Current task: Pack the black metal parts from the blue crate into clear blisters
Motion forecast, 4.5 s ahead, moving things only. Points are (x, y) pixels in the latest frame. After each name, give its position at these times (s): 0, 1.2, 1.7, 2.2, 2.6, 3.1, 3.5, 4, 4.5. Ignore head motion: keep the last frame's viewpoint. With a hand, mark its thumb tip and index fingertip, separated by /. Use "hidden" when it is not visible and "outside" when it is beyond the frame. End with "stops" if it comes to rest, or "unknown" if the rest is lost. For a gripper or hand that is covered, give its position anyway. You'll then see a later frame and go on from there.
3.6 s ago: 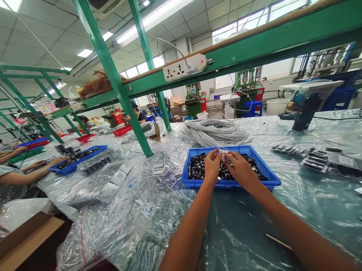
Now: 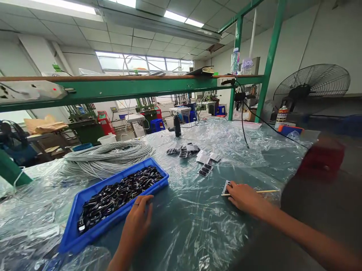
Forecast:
thin wooden stick: (252, 193) (157, 189) (164, 184) (153, 196) (153, 196) (152, 197) (159, 190) (154, 192) (157, 193)
clear blister pack with white label: (228, 187) (165, 219) (167, 217) (167, 221) (168, 220) (169, 220) (170, 215) stops
left hand: (152, 203)/(154, 198) (173, 220)/(165, 215) (171, 231)/(161, 217) (174, 227)/(168, 214) (175, 226)/(168, 214) (174, 222)/(167, 215) (177, 224)/(166, 218) (175, 225)/(166, 215) (172, 225)/(169, 213)
right hand: (230, 197)/(228, 195) (153, 188)/(163, 199) (158, 179)/(168, 193) (149, 192)/(160, 204) (148, 193)/(160, 204) (149, 199)/(162, 206) (154, 188)/(166, 198) (154, 194)/(167, 198) (153, 189)/(165, 201)

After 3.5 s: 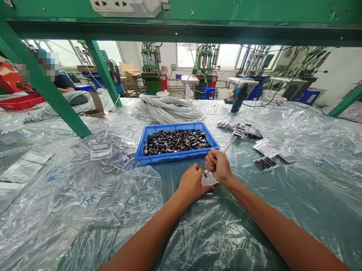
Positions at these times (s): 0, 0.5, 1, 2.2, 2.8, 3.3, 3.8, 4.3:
thin wooden stick: (224, 153) (217, 153) (224, 156) (249, 190) stops
clear blister pack with white label: (209, 178) (207, 179) (208, 179) (200, 150) (186, 127) (185, 136) (183, 133) (181, 134)
left hand: (213, 189)/(204, 178) (212, 188)/(205, 176) (210, 187)/(209, 176) (197, 158)/(193, 145) (185, 128)/(186, 128) (183, 132)/(183, 131) (186, 130)/(182, 130) (184, 134)/(180, 131)
right hand: (208, 148)/(216, 163) (205, 153)/(216, 164) (209, 149)/(214, 165) (202, 145)/(199, 144) (183, 130)/(184, 127) (189, 136)/(185, 136) (185, 137)/(181, 128) (182, 141)/(182, 132)

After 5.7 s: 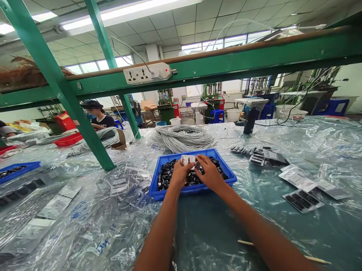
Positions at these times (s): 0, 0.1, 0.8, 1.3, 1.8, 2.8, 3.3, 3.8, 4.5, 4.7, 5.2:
thin wooden stick: (283, 252) (283, 252) (283, 252) outside (284, 226) (236, 192) (255, 194) (242, 196) (250, 193) (244, 198) (236, 198)
clear blister pack with white label: (189, 161) (189, 162) (118, 158) hidden hidden hidden hidden hidden hidden hidden hidden
clear blister pack with white label: (303, 201) (303, 201) (303, 201) (301, 198) (236, 212) (227, 219) (226, 217) (231, 224) (232, 218) (230, 221) (227, 221)
left hand: (197, 163)/(192, 160) (197, 163)/(192, 161) (131, 161)/(115, 154) (192, 156)/(192, 147) (239, 229)/(227, 198) (234, 229)/(226, 210) (231, 234)/(221, 211) (242, 241)/(230, 219) (237, 239)/(227, 210) (236, 235)/(227, 215) (236, 232)/(227, 217)
right hand: (195, 168)/(193, 156) (194, 168)/(193, 157) (216, 184)/(213, 185) (299, 214)/(297, 212) (249, 203)/(260, 218) (223, 180)/(234, 199) (238, 174)/(250, 196) (226, 181)/(237, 202) (228, 183)/(243, 203) (228, 184)/(238, 204) (221, 187)/(231, 206)

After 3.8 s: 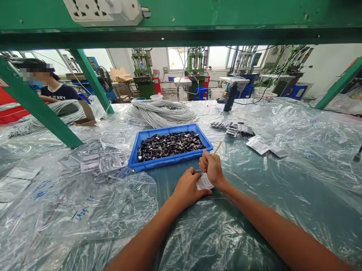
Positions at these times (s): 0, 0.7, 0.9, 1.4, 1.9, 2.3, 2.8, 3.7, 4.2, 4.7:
thin wooden stick: (213, 156) (220, 153) (215, 158) (209, 159) (208, 159) (221, 168) (234, 177) stops
clear blister pack with white label: (204, 182) (204, 179) (203, 181) (200, 181) (202, 182) (198, 163) (161, 149) (148, 148) (149, 150) (144, 149)
left hand: (211, 193)/(204, 180) (208, 192)/(201, 174) (207, 190)/(201, 177) (208, 188)/(202, 178) (207, 189)/(200, 178) (197, 168)/(192, 154) (161, 149)/(164, 146) (157, 147)/(155, 145) (154, 150)/(153, 148) (152, 147)/(151, 143)
right hand: (202, 149)/(210, 165) (204, 150)/(214, 165) (203, 150)/(211, 166) (197, 154)/(205, 169) (198, 154)/(209, 166) (224, 163)/(228, 166) (163, 156)/(160, 146) (159, 152)/(151, 144) (157, 152)/(156, 149) (156, 154)/(149, 143)

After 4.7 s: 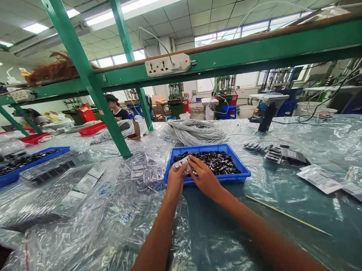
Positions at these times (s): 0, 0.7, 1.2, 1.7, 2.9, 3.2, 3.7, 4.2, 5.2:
thin wooden stick: (288, 215) (288, 215) (288, 215) hidden (262, 189) (268, 186) (258, 189) (273, 190) (259, 198)
clear blister pack with white label: (183, 165) (187, 167) (183, 166) (142, 160) hidden hidden hidden hidden hidden
clear blister pack with white label: (322, 181) (322, 181) (322, 181) (322, 181) (220, 219) (242, 218) (243, 215) (243, 216) (245, 223)
left hand: (188, 163)/(186, 160) (191, 166)/(186, 162) (183, 165)/(180, 162) (153, 160)/(141, 152) (228, 217)/(217, 198) (247, 232)/(246, 207) (248, 230)/(242, 207) (251, 238)/(237, 205) (255, 235)/(245, 219)
right hand: (190, 170)/(185, 159) (188, 172)/(190, 173) (194, 167)/(190, 164) unknown

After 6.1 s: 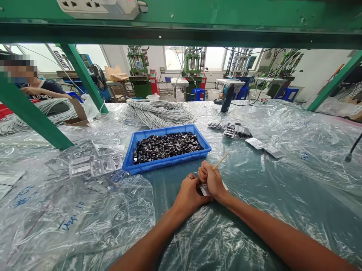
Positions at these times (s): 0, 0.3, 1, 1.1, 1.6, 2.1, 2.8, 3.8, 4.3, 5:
thin wooden stick: (214, 168) (213, 178) (237, 179) (237, 179) (237, 179) (237, 179) (237, 179) (237, 179) (247, 180) (255, 152)
clear blister pack with white label: (208, 189) (202, 188) (188, 159) (177, 151) (168, 139) (163, 140) (156, 141) (150, 136) hidden hidden
clear blister pack with white label: (256, 143) (256, 143) (256, 143) (256, 143) (256, 143) (256, 143) (256, 143) (256, 143) (256, 143) (222, 156)
left hand: (211, 200)/(206, 191) (211, 196)/(206, 192) (181, 155)/(179, 151) (174, 148)/(176, 148) (168, 137)/(168, 137) (167, 134)/(166, 137) (160, 138)/(157, 137) (148, 135)/(147, 133) (106, 124)/(97, 117) (197, 147)/(196, 144)
right hand: (201, 160)/(208, 174) (198, 171)/(209, 185) (197, 157)/(193, 150) (179, 156)/(176, 145) (170, 143)/(168, 142) (169, 146)/(163, 137) (172, 144)/(168, 140) (169, 144)/(164, 139) (236, 173)/(228, 174) (228, 148)/(228, 152)

